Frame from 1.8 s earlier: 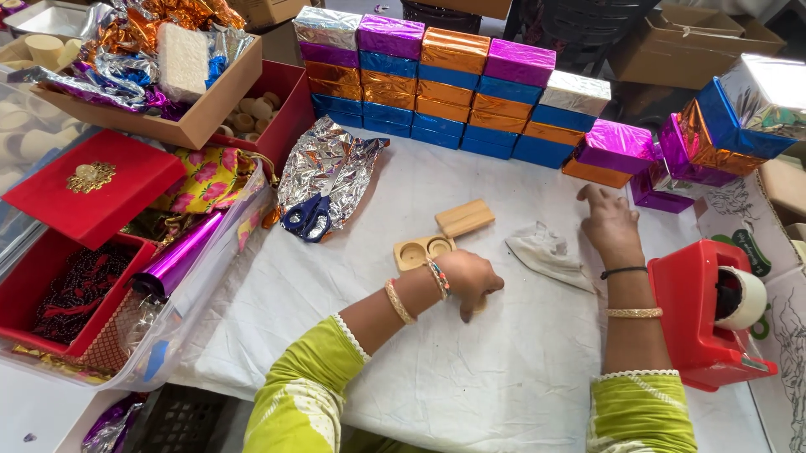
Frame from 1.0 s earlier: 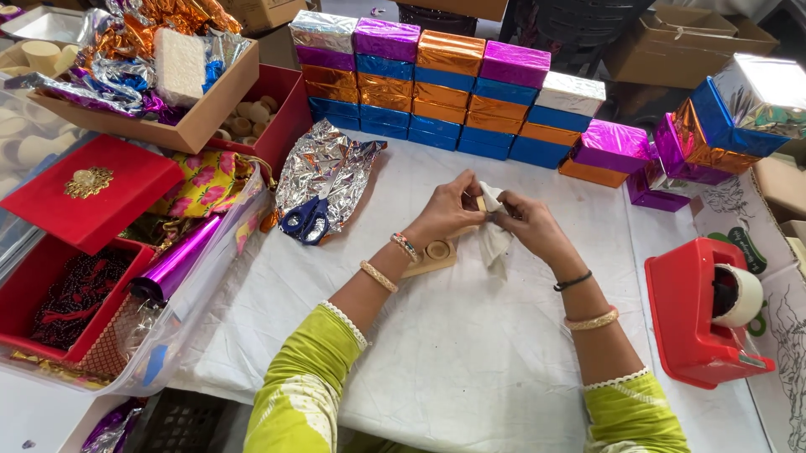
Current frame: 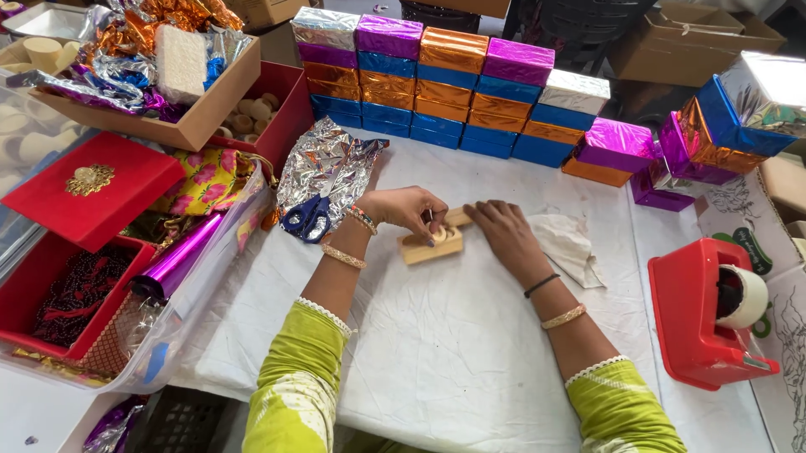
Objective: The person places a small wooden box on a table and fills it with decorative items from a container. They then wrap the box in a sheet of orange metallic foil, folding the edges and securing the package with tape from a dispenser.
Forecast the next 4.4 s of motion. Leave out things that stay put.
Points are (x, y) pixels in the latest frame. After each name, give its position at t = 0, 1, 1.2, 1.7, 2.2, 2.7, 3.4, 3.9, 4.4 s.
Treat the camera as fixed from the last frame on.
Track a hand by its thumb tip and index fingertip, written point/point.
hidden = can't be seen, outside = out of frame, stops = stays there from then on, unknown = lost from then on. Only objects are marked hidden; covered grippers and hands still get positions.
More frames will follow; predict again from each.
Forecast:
small wooden base with two round recesses: (432, 245) (460, 234) (469, 228) (483, 218) (483, 219) (474, 217) (467, 216) (429, 215) (472, 213)
small rectangular wooden lid: (463, 216) (503, 213) (508, 210) (481, 209) (485, 210) (473, 209) (464, 207) (427, 205) (471, 204)
small round wooden insert: (437, 234) (444, 234) (457, 230) hidden hidden hidden hidden hidden hidden
white wiping cloth: (565, 247) (565, 247) (565, 247) (565, 247) (586, 261) (596, 253) stops
orange and silver foil sheet: (329, 174) (329, 174) (329, 174) (329, 174) (329, 174) (329, 174) (311, 179) (264, 190) (316, 160)
left hand: (430, 247)/(431, 231) (444, 232)/(447, 222) (453, 244)/(452, 213) (480, 244)/(474, 197) (473, 233)/(471, 198) (465, 213)/(456, 192) (320, 218)/(321, 206) (302, 240)/(290, 224) (309, 173)/(299, 171)
right hand: (485, 224)/(467, 203) (504, 233)/(516, 214) (506, 228)/(521, 210) (498, 222)/(499, 208) (580, 234)/(592, 207) (485, 232)/(486, 196) (475, 232)/(483, 190) (439, 224)/(447, 183) (479, 228)/(490, 187)

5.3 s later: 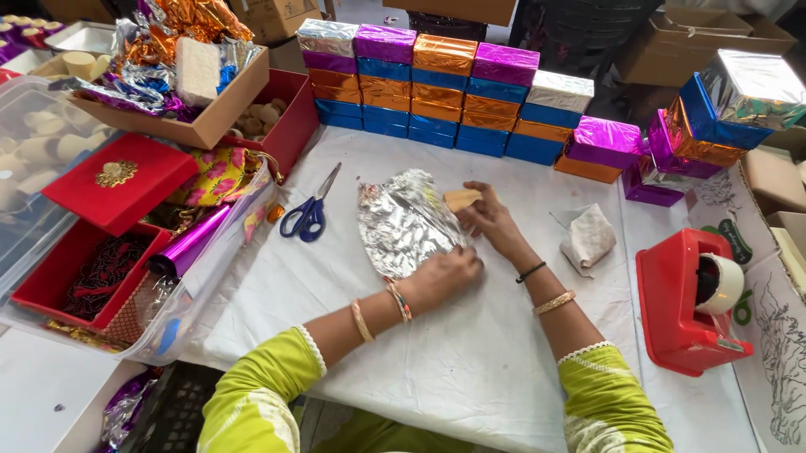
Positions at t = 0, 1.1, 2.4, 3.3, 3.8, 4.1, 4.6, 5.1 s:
small wooden base with two round recesses: (462, 204) (554, 193) stops
small rectangular wooden lid: (462, 196) (556, 187) stops
white wiping cloth: (588, 238) (588, 238) (588, 238) (588, 238) (588, 238) (595, 232) (601, 226) (451, 182)
orange and silver foil sheet: (407, 226) (430, 237) (460, 216) (456, 215) (449, 222) stops
hinged wooden box: hidden hidden hidden (751, 157) (646, 162) (471, 183) (485, 199) (494, 201)
left hand: (458, 271)/(468, 265) (457, 268)/(455, 219) (480, 235)/(483, 221) (479, 231)/(484, 218) (482, 200)/(482, 202) (457, 179)/(467, 168) (474, 223)/(466, 175) (477, 228)/(458, 169)
right hand: (465, 208)/(467, 186) (546, 204)/(579, 193) (749, 179)/(749, 158) (769, 149)/outside (671, 161)/(707, 115) (497, 202)/(497, 168) (603, 229)/(608, 210) (459, 193)/(456, 171)

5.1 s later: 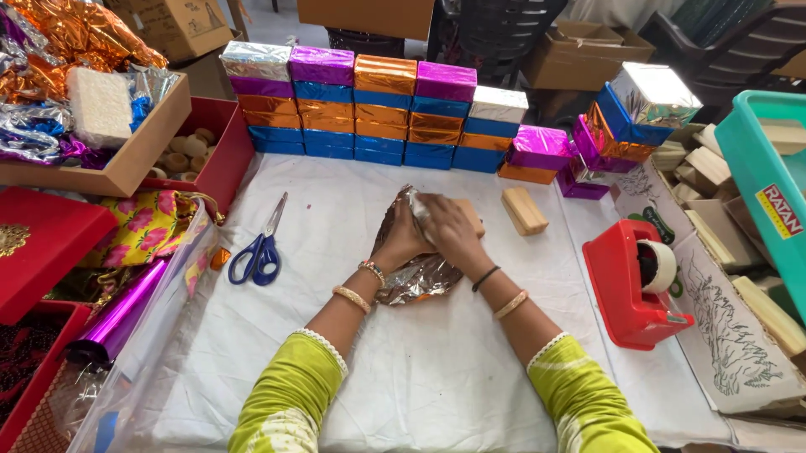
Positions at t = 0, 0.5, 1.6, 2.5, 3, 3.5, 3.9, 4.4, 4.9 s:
white wiping cloth: (419, 211) (483, 195) (479, 239) (465, 200) (482, 257) (482, 257) (482, 257) hidden hidden
left hand: (443, 250)/(415, 193) (448, 248)/(423, 202) (434, 222)/(425, 189) (445, 252)/(437, 196) (440, 245)/(430, 198) (443, 228)/(424, 196) (442, 229)/(423, 193) (455, 256)/(439, 190) (448, 256)/(434, 181)
right hand: (424, 219)/(417, 198) (493, 195)/(491, 187) (465, 207)/(450, 191) (466, 256)/(459, 207) (460, 252)/(453, 194) (464, 210)/(456, 198) (458, 225)/(452, 202) (488, 189)/(481, 203) (490, 182)/(486, 200)

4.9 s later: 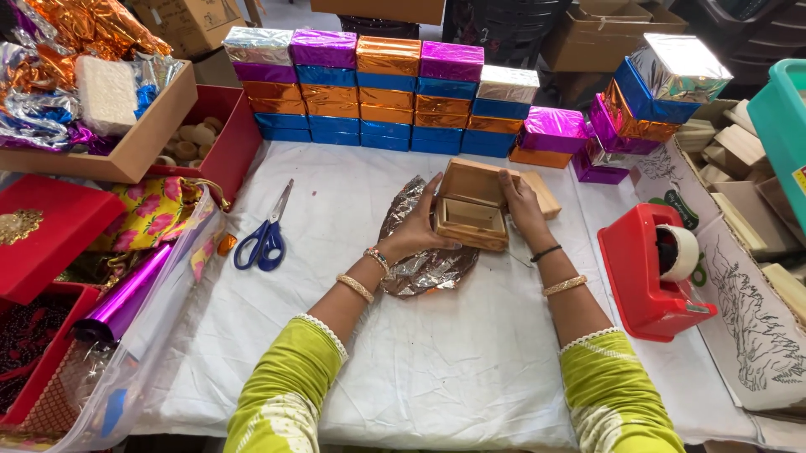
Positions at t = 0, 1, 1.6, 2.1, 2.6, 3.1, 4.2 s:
white wiping cloth: hidden (516, 209) (458, 224) (459, 203) (451, 220) (482, 176) (603, 296)
left hand: (461, 249)/(445, 172) (459, 227)/(435, 175) (458, 240)/(445, 185) (455, 233)/(444, 197) (453, 232)/(441, 202) (451, 233)/(442, 203) (415, 222)/(406, 219)
right hand: (504, 172)/(501, 191) (520, 194)/(522, 188) (472, 209)/(462, 200) (463, 216)/(467, 196) (452, 217)/(457, 207) (475, 190)/(475, 182) (456, 249)/(465, 240)

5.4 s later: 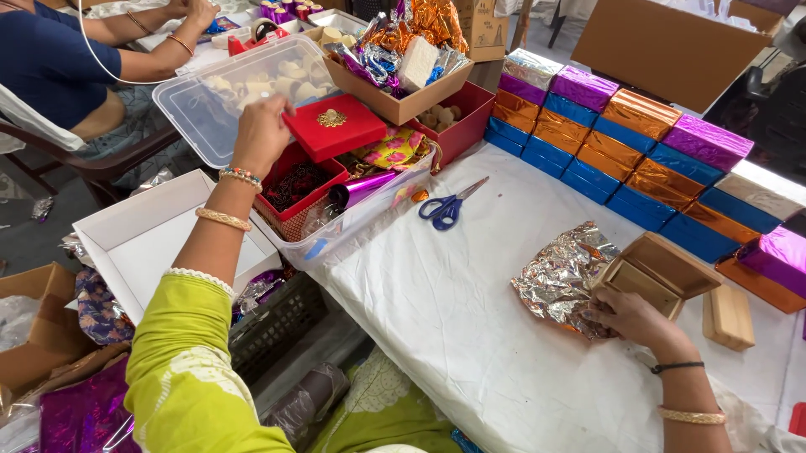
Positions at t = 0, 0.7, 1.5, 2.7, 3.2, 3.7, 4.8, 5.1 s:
hinged wooden box: (652, 281) (669, 287) stops
dark bead string with red thread: hidden (555, 214) (594, 280) (592, 289) (593, 289) (590, 288) (595, 288) (606, 273)
green and gold fabric pouch: hidden hidden hidden hidden hidden hidden (425, 147) (564, 222)
left hand: (280, 122)/(292, 115) (559, 178)/(582, 163) (463, 159)/(464, 162) (363, 149)/(361, 153) (370, 151)/(375, 144) (356, 147)/(354, 148) (425, 102)/(423, 103) (566, 178)/(566, 167)
right hand: (590, 311)/(597, 309) (612, 260)/(563, 264) (608, 268)/(592, 262) (597, 272)/(584, 270) (597, 271)/(585, 269) (596, 271)/(584, 269) (602, 272)/(589, 269) (594, 276)/(600, 249)

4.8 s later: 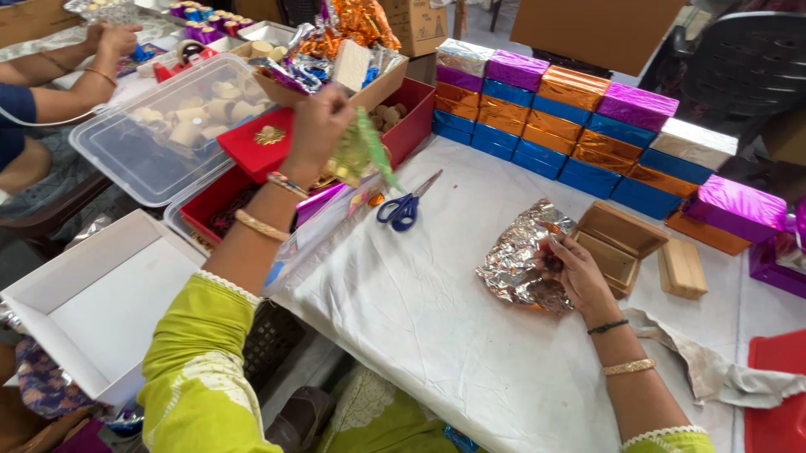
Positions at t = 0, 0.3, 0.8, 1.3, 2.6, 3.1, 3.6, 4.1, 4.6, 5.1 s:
green and gold fabric pouch: (359, 151) (507, 202) (588, 230) (570, 270) (549, 270) (548, 274) (549, 270) (547, 262) (545, 257) (551, 247)
left hand: (350, 107)/(349, 107) (501, 158)/(499, 148) (568, 209)/(570, 190) (574, 233)/(584, 207) (573, 245)/(574, 234) (577, 251)/(576, 236) (583, 238)/(578, 224) (584, 229)/(577, 214) (584, 224)/(574, 209) (558, 198)/(571, 183)
right hand: (554, 243)/(543, 242) (544, 248)/(546, 221) (606, 228)/(593, 228) (592, 239)/(578, 239) (589, 251)/(586, 259) (594, 244)/(596, 225) (580, 246)/(596, 227) (588, 240)/(598, 215) (598, 242)/(607, 228) (606, 244)/(610, 222)

